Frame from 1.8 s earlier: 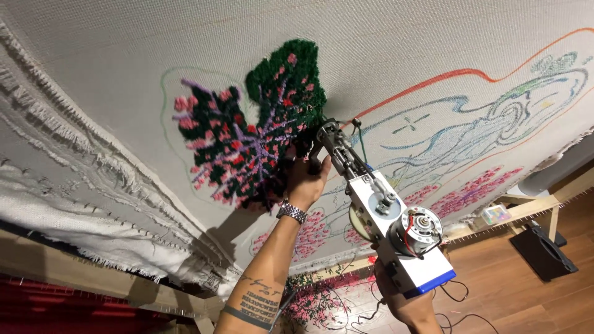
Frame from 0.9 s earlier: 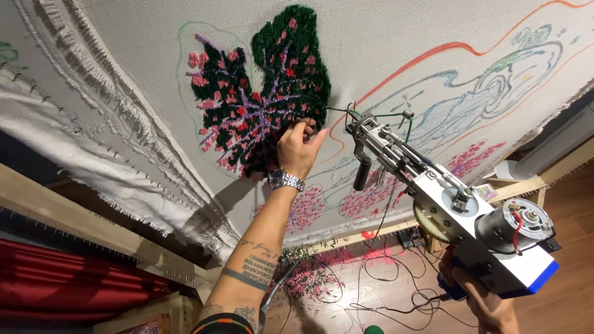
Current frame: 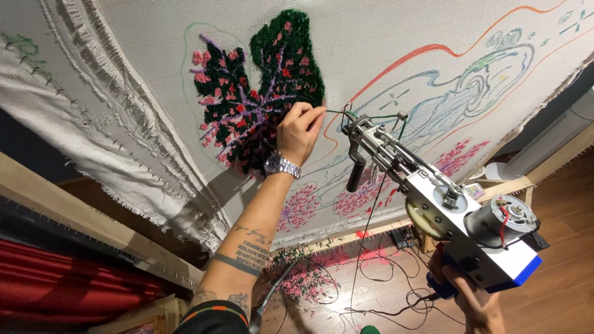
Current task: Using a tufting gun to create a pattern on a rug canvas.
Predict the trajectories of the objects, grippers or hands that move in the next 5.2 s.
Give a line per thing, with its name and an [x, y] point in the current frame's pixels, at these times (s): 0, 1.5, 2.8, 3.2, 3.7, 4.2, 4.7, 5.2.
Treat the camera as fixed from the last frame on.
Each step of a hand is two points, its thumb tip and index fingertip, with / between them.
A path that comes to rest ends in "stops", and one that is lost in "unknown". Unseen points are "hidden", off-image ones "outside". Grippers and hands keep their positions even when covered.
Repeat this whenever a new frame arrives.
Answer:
white and blue tufting gun: [453, 215] [443, 230] [460, 229] [463, 228] [464, 221] [437, 210] [417, 203] [409, 201]
left hand: [325, 118]/[324, 109] [328, 128]/[322, 95] [383, 217]/[378, 202] [390, 218]/[389, 219] [384, 213]/[384, 213] [365, 189]/[367, 193] [356, 173]/[350, 176] [354, 171]/[354, 179]
right hand: [451, 273]/[455, 250] [463, 290]/[454, 263] [486, 288]/[462, 263] [493, 284]/[467, 257] [491, 278]/[465, 256] [454, 260]/[448, 247] [416, 247]/[417, 240] [409, 245]/[410, 235]

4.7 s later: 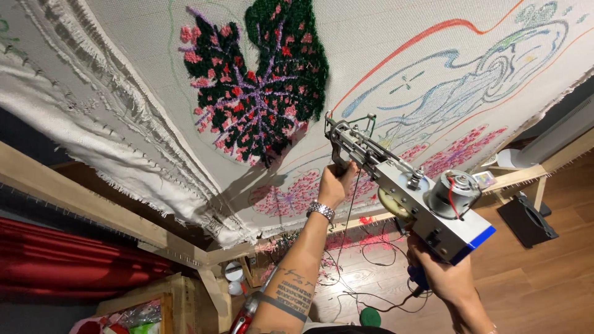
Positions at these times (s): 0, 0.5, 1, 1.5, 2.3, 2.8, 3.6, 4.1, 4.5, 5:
white and blue tufting gun: [418, 199] [410, 197] [395, 183] [360, 174] [357, 173] [358, 171] [354, 174] [354, 173] [357, 171] [393, 164]
left hand: [355, 166]/[349, 169] [352, 164]/[353, 172] [343, 153]/[345, 162] [315, 144]/[301, 147] [298, 142]/[280, 135] [297, 136]/[277, 130] [294, 134]/[277, 128] [298, 127]/[282, 127] [297, 126]/[282, 125] [309, 121]/[288, 130]
right hand: [414, 247]/[416, 239] [407, 244]/[409, 233] [394, 231]/[394, 219] [356, 216]/[363, 205] [348, 212]/[349, 204] [346, 212]/[347, 204] [341, 216]/[342, 208] [345, 217]/[347, 207] [349, 215]/[352, 206] [391, 214]/[394, 204]

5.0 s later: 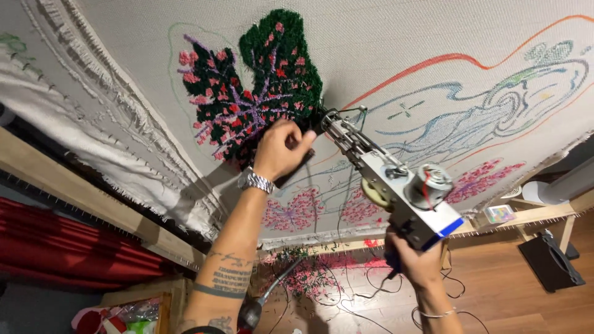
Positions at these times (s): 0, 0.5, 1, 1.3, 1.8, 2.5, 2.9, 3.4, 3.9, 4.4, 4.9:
white and blue tufting gun: [397, 186] [428, 211] [439, 219] [442, 220] [442, 221] [444, 223] [444, 222] [440, 220] [443, 222] [439, 223] [434, 218]
left hand: [313, 138]/[293, 145] [324, 130]/[324, 106] [317, 124]/[311, 120] [324, 129]/[318, 125] [326, 129]/[318, 126] [326, 128]/[319, 125] [314, 129]/[309, 127] [321, 133]/[315, 129] [315, 144]/[309, 143] [321, 136]/[316, 136] [324, 133]/[331, 102]
right hand: [392, 236]/[395, 227] [427, 268]/[432, 253] [437, 275]/[442, 257] [440, 276]/[445, 256] [441, 280]/[447, 259] [441, 281]/[447, 264] [442, 281]/[447, 266] [439, 280]/[446, 264] [442, 281]/[447, 263] [440, 284]/[445, 266] [434, 277]/[438, 259]

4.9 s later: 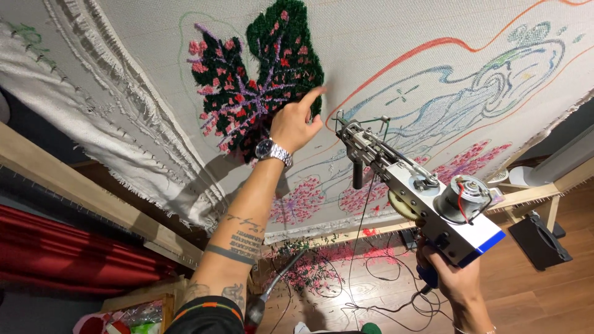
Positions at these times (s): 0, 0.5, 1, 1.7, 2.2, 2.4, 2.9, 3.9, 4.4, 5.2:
white and blue tufting gun: [425, 196] [403, 178] [397, 173] [376, 169] [363, 170] [359, 169] [355, 171] [364, 166] stops
left hand: [318, 118]/[324, 88] [314, 116]/[321, 78] [316, 116]/[320, 77] [308, 116]/[306, 93] [330, 153]/[326, 146] [321, 137]/[308, 147] [311, 131]/[293, 130] [314, 121]/[304, 133] [289, 124]/[281, 115] [292, 118]/[280, 111]
right hand: [426, 251]/[430, 234] [404, 231]/[406, 212] [400, 225]/[401, 210] [375, 215]/[385, 199] [352, 213]/[359, 204] [352, 213]/[361, 201] [347, 215]/[354, 205] [364, 204]/[369, 189] [346, 207]/[346, 199] [346, 211]/[347, 202]

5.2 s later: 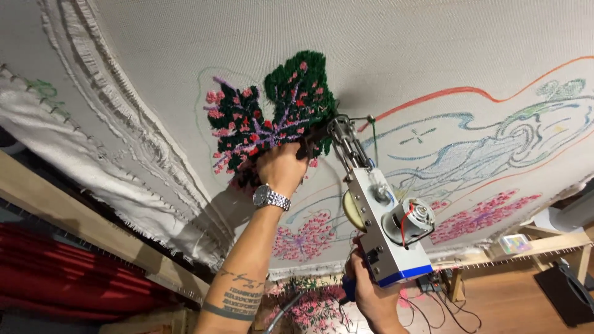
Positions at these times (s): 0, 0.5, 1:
white and blue tufting gun: [381, 212] [383, 213] [438, 232]
left hand: [308, 156]/[297, 148] [313, 155]/[301, 150] [325, 146]/[333, 105]
right hand: [356, 258]/[358, 248] [361, 260]/[365, 246] [425, 291]/[431, 279]

